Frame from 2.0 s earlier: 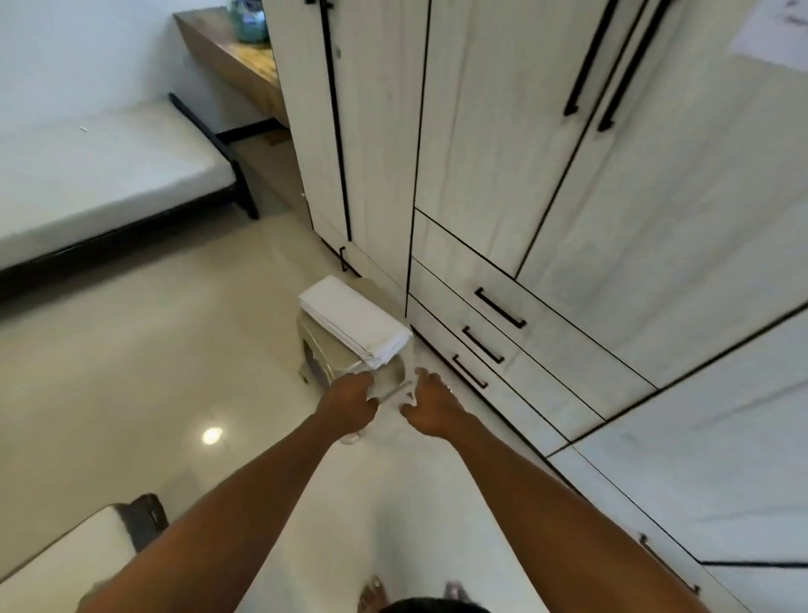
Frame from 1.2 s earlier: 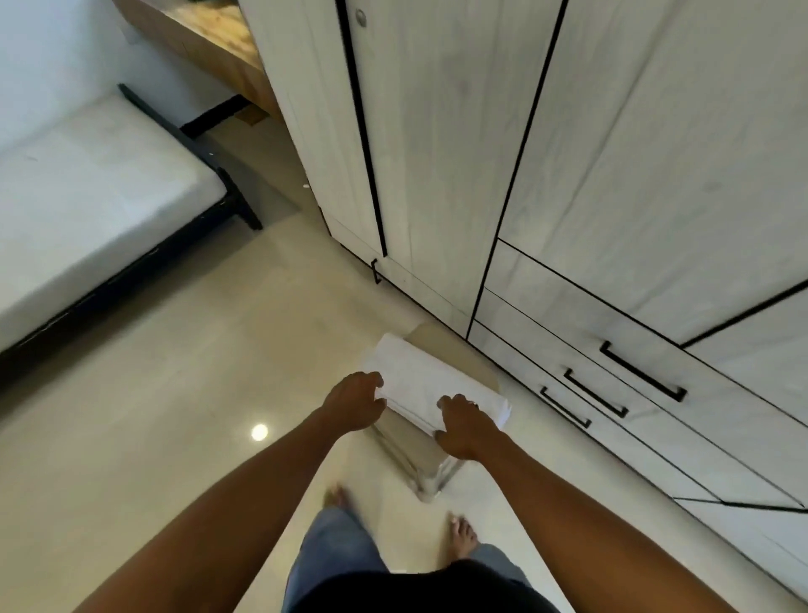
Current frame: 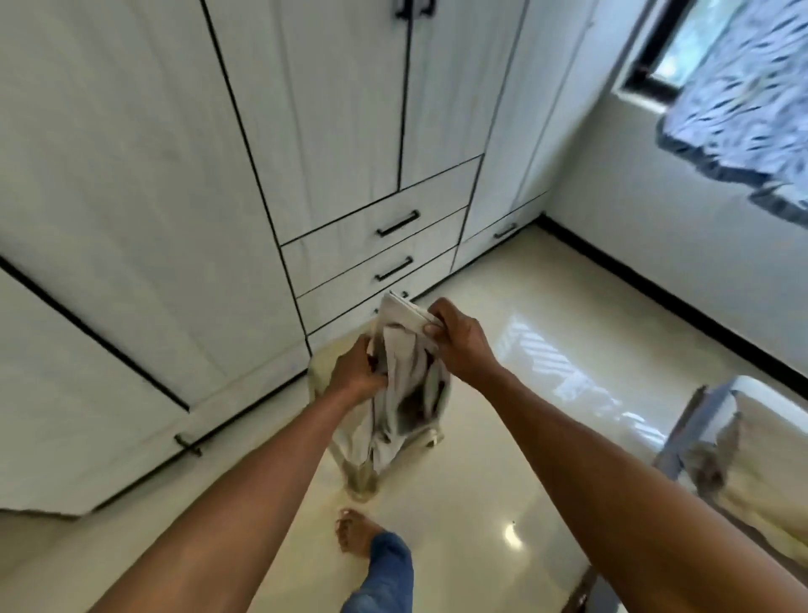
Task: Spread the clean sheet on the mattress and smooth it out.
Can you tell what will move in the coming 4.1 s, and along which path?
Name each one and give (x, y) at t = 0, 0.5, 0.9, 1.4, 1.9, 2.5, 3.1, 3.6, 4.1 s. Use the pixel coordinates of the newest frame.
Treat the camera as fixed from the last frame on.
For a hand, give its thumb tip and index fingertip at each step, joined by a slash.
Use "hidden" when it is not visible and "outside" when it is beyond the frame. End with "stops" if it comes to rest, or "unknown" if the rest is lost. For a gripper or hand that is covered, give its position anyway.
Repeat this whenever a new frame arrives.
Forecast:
light grey bed sheet: (404, 386) (523, 574) outside outside hidden hidden hidden hidden hidden
left hand: (401, 378)/(378, 338) (621, 556)/(569, 467) outside unknown
right hand: (427, 325)/(430, 322) outside unknown

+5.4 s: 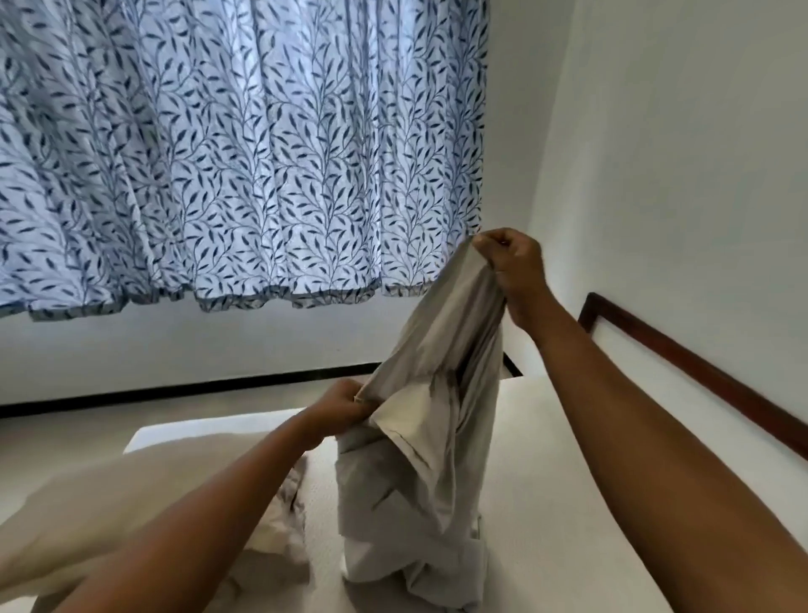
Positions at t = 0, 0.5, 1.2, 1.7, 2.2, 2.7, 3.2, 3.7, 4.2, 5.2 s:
light grey bed sheet: (423, 442) (403, 504) (418, 482) (424, 458) (410, 480) (403, 502) (428, 483) (407, 484) (408, 471) (403, 474)
left hand: (385, 410)/(382, 414) (388, 389)/(369, 395) (379, 376)/(373, 376) (399, 388)/(398, 385) (374, 364)/(371, 327) (376, 338)/(385, 333) (371, 359)/(370, 366) (380, 360)/(358, 372) (309, 329)/(308, 348) (416, 361)/(400, 368)
right hand: (473, 243)/(474, 245) (419, 364)/(425, 366) (409, 345)/(441, 364) (437, 298)/(436, 302) (400, 320)/(402, 322) (402, 389)/(414, 376) (401, 306)/(404, 318) (501, 341)/(492, 336) (471, 357)/(468, 365) (455, 327)/(451, 332)

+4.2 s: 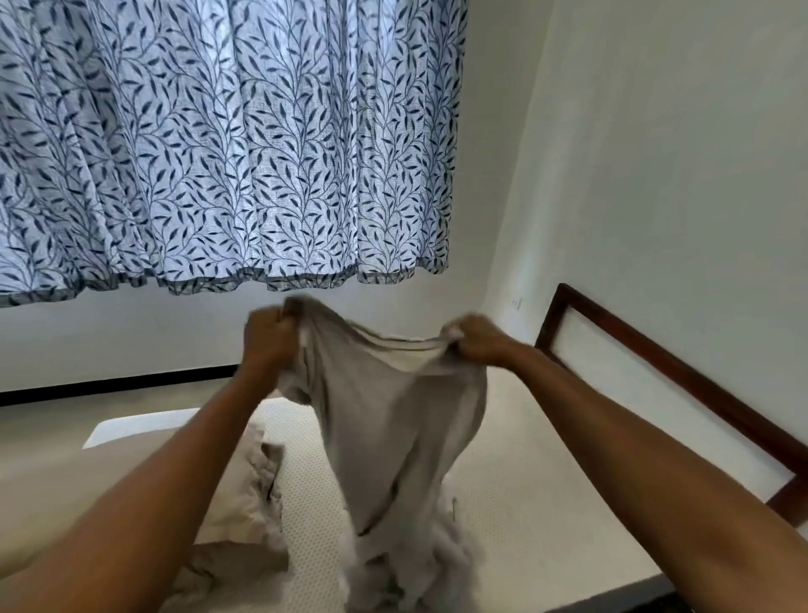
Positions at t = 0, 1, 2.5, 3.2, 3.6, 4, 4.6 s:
light grey bed sheet: (394, 455) (390, 458) (406, 454) (410, 428) (429, 438) (411, 443) (396, 450)
left hand: (293, 316)/(293, 335) (403, 348)/(386, 355) (393, 316)/(379, 328) (301, 268)/(306, 285) (306, 374)/(305, 383) (407, 319)/(391, 304) (363, 288)/(346, 313)
right hand: (455, 343)/(451, 352) (440, 314)/(436, 320) (405, 338)/(401, 342) (490, 311)/(484, 322) (528, 301)/(518, 307) (420, 306)/(412, 302) (467, 401)/(477, 415)

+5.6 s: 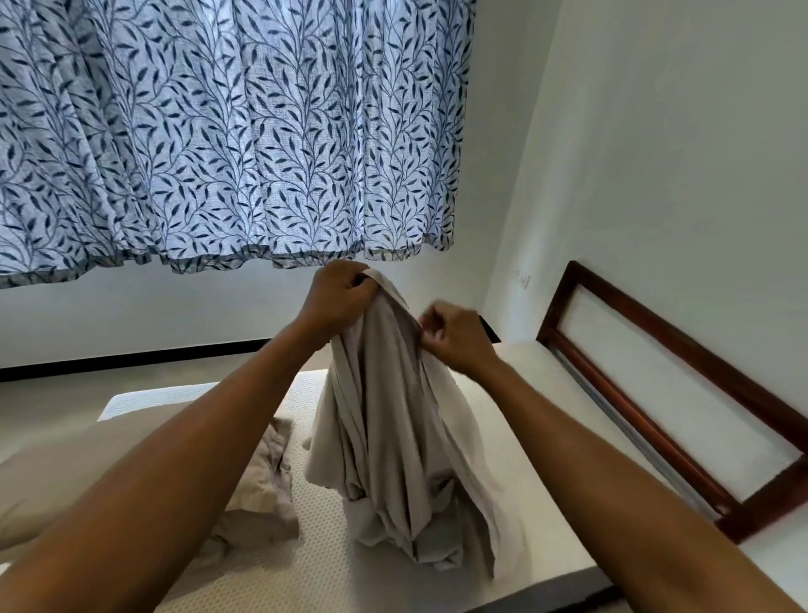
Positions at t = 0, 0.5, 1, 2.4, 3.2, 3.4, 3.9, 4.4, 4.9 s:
light grey bed sheet: (398, 436) (376, 443) (394, 487) (421, 457) (429, 452) (440, 459) (442, 454) (429, 431) (432, 434)
left hand: (373, 278)/(363, 298) (374, 273)/(346, 300) (368, 328)/(386, 323) (392, 395)/(388, 420) (403, 371)/(395, 386) (397, 418)/(390, 431) (425, 291)/(418, 295) (415, 326)/(417, 325) (383, 327)/(383, 344)
right hand: (419, 337)/(425, 333) (391, 379)/(401, 375) (438, 367)/(446, 339) (454, 209)/(458, 231) (488, 213)/(483, 225) (502, 219)/(493, 225) (443, 306)/(449, 314) (415, 234)/(416, 259) (491, 229)/(480, 244)

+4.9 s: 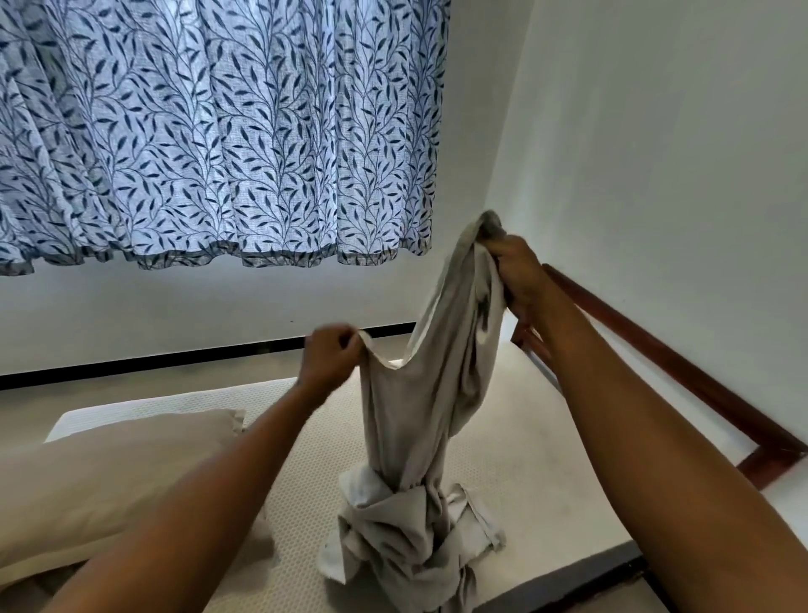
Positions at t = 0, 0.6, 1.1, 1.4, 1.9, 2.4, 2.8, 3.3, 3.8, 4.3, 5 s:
light grey bed sheet: (414, 449) (387, 436) (379, 460) (380, 450) (370, 447) (363, 480) (361, 480) (388, 459) (375, 473) (379, 446) (358, 474)
left hand: (361, 337)/(361, 354) (343, 309)/(349, 313) (373, 349)/(365, 350) (344, 379)/(343, 395) (359, 288)/(354, 304) (360, 311)/(363, 323) (365, 328)/(359, 346) (324, 374)/(325, 388) (391, 327)/(383, 331) (294, 375)/(298, 384) (372, 348)/(361, 314)
right hand: (471, 236)/(461, 251) (440, 303)/(447, 317) (386, 300)/(400, 317) (417, 223)/(418, 252) (425, 267)/(424, 286) (368, 341)/(378, 347) (373, 324)/(394, 336) (459, 251)/(462, 276) (397, 315)/(427, 325) (448, 258)/(453, 285) (379, 307)/(381, 320)

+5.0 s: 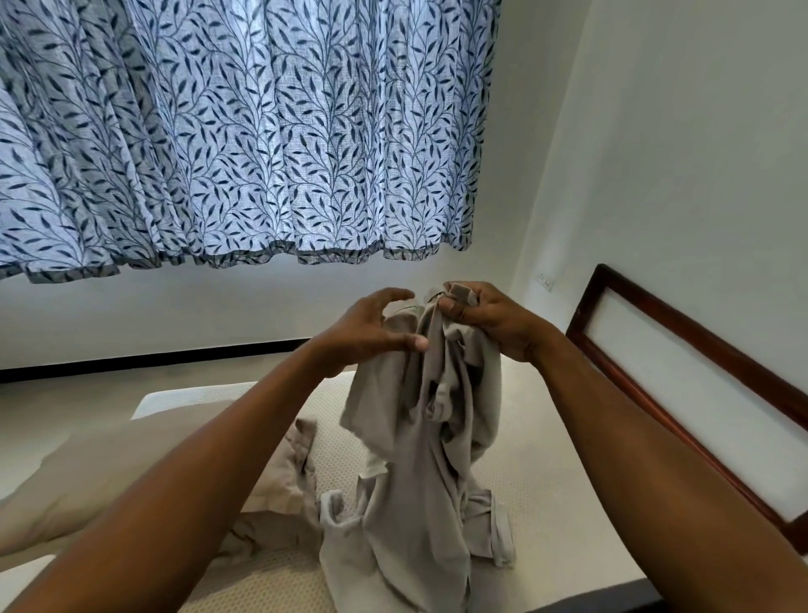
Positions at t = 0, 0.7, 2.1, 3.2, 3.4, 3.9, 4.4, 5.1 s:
light grey bed sheet: (414, 461) (416, 474) (543, 391) (605, 362) (593, 358) (569, 366) (588, 370) (566, 365)
left hand: (430, 341)/(417, 309) (463, 321)/(462, 307) (569, 382)/(569, 371) (614, 237)/(625, 261) (616, 299)/(602, 326) (580, 318)/(576, 316) (587, 378)/(592, 373) (563, 373)/(558, 361)
right hand: (436, 302)/(438, 316) (439, 362)/(446, 346) (599, 218)/(573, 231) (590, 287)/(578, 292) (624, 236)/(609, 243) (624, 300)/(583, 313) (622, 245)/(617, 247) (567, 263)/(559, 257)

